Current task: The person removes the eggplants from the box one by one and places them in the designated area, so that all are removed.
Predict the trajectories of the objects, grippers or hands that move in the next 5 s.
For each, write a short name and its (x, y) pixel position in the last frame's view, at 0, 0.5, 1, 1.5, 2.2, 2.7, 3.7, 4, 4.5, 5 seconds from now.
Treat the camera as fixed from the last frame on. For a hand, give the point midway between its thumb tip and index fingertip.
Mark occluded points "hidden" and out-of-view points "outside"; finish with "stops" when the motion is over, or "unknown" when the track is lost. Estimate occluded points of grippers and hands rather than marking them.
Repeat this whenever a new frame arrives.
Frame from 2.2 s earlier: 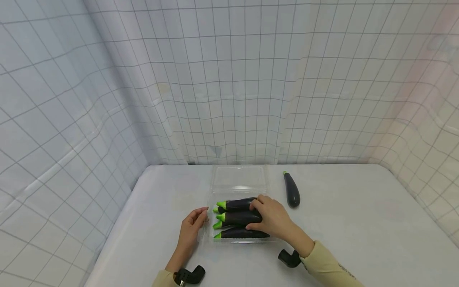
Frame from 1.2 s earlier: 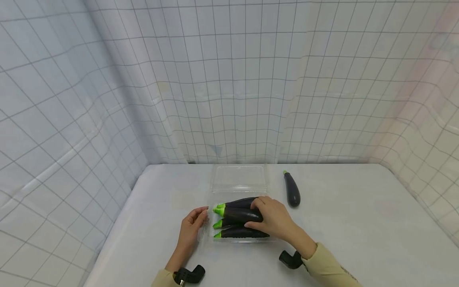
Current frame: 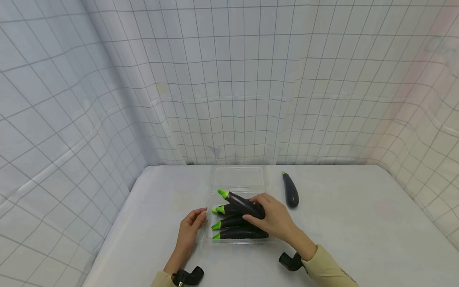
dark purple eggplant with green stem: (243, 205) (248, 199) (254, 193) (263, 187) (284, 176) (296, 173) (305, 184) (305, 186) stops
right hand: (240, 210) (244, 205) (249, 200) (258, 194) (278, 182) (290, 178) (298, 185) stops

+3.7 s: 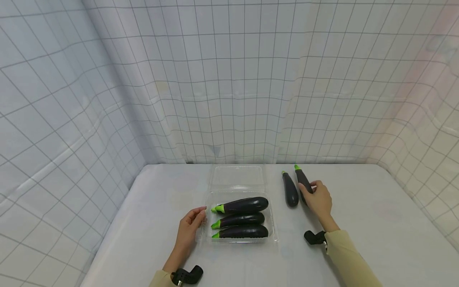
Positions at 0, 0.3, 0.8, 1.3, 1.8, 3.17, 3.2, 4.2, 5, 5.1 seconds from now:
right hand: (297, 185) (298, 186) (298, 188) (297, 188) (299, 189) (282, 178) (281, 178) (240, 197) (238, 203) (237, 203)

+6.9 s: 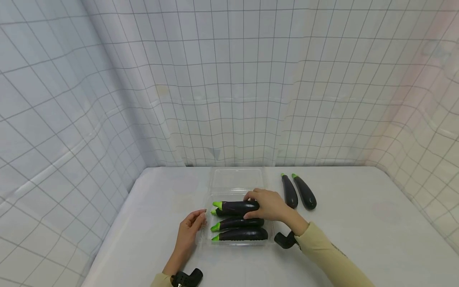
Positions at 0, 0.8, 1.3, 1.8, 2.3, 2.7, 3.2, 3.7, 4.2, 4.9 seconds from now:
dark purple eggplant with green stem: (241, 207) (242, 198) (247, 189) (258, 180) (275, 176) (290, 172) (306, 172) (315, 176) (317, 178) (318, 182)
right hand: (237, 209) (238, 203) (243, 195) (252, 186) (268, 181) (283, 179) (299, 177) (308, 179) (311, 180) (312, 182)

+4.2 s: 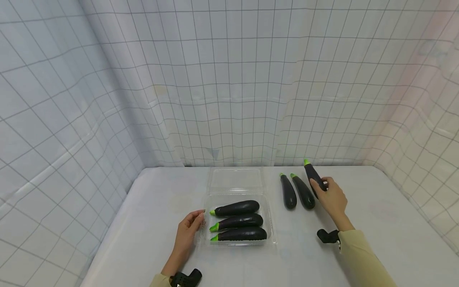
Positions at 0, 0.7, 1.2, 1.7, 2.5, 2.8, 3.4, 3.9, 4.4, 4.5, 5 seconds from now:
dark purple eggplant with green stem: (316, 178) (316, 182) (315, 183) (314, 186) (313, 187) (313, 187) stops
right hand: (310, 180) (310, 182) (309, 183) (309, 186) (308, 187) (307, 188) (309, 191) (310, 189) (307, 183) (303, 181) (276, 181)

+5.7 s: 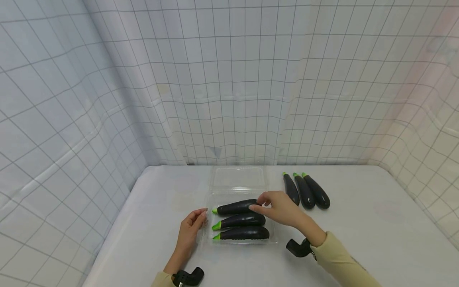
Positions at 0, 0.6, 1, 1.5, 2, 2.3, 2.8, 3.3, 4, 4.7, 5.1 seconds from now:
right hand: (246, 207) (241, 223) (244, 228) (246, 233) (243, 232) (242, 231) stops

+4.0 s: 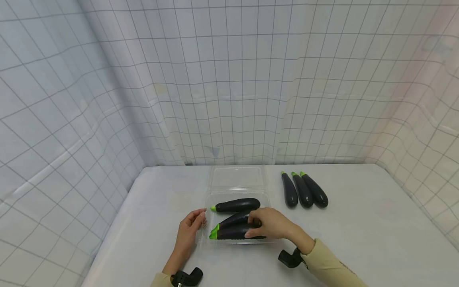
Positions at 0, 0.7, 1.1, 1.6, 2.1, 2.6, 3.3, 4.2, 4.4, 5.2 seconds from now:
dark purple eggplant with green stem: (240, 232) (239, 230) (238, 230) (237, 226) (242, 216) (253, 205) (270, 199) (291, 208) (295, 215) (305, 233)
right hand: (239, 230) (240, 228) (240, 229) (239, 226) (241, 219) (249, 212) (265, 207) (286, 215) (290, 221) (301, 238)

